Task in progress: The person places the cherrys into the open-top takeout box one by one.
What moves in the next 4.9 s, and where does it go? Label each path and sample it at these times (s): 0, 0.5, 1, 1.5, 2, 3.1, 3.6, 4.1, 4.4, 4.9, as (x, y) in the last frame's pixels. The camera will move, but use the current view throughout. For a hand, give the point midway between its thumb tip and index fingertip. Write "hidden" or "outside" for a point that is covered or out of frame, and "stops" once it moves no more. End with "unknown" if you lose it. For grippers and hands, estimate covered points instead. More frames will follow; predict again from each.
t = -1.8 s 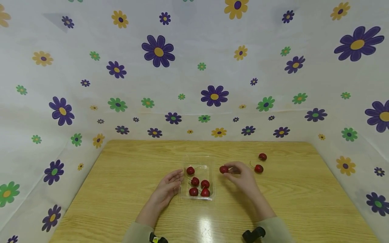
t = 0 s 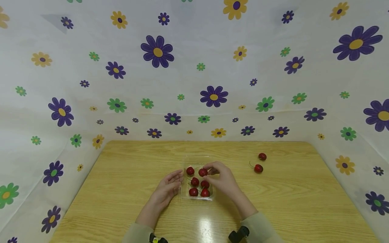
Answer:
right hand: (204, 171) (203, 175) (202, 176) (203, 175) (204, 173) (218, 168) (229, 168) (239, 167) (243, 166) (250, 164)

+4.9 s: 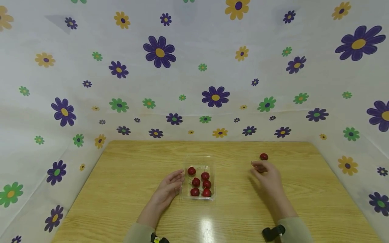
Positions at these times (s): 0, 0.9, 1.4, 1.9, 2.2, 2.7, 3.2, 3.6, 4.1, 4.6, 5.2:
red cherry: (260, 169) (260, 169) (260, 169) (260, 169) (259, 168) (259, 169) (257, 168) (252, 168) (242, 168) (230, 166) (218, 168)
right hand: (251, 165) (261, 163) (263, 165) (261, 166) (260, 167) (260, 167) (257, 167) (252, 167) (243, 166) (232, 165) (220, 167)

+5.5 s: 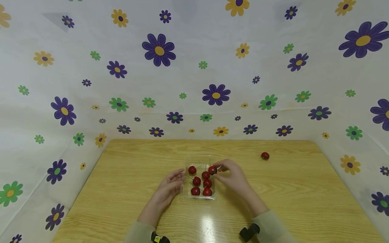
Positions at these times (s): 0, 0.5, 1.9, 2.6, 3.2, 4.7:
red cherry: (213, 170) (204, 172) (199, 173) stops
right hand: (214, 169) (206, 171) (203, 171) (203, 170) (208, 166) (240, 159)

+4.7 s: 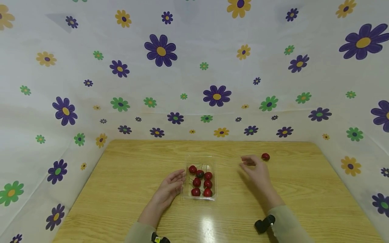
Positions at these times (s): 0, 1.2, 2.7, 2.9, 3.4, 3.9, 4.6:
red cherry: (266, 157) (266, 157) (266, 157) (265, 157) (266, 157) (264, 158) (254, 158)
right hand: (241, 159) (262, 154) (266, 154) (265, 154) (265, 155) (263, 155) (254, 156)

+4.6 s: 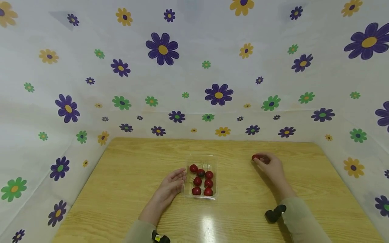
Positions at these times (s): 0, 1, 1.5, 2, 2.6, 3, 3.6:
red cherry: (256, 158) (234, 158) (225, 158) (217, 159) (210, 162) (208, 164) (207, 166)
right hand: (255, 156) (234, 156) (226, 156) (218, 157) (210, 161) (208, 163) (208, 163)

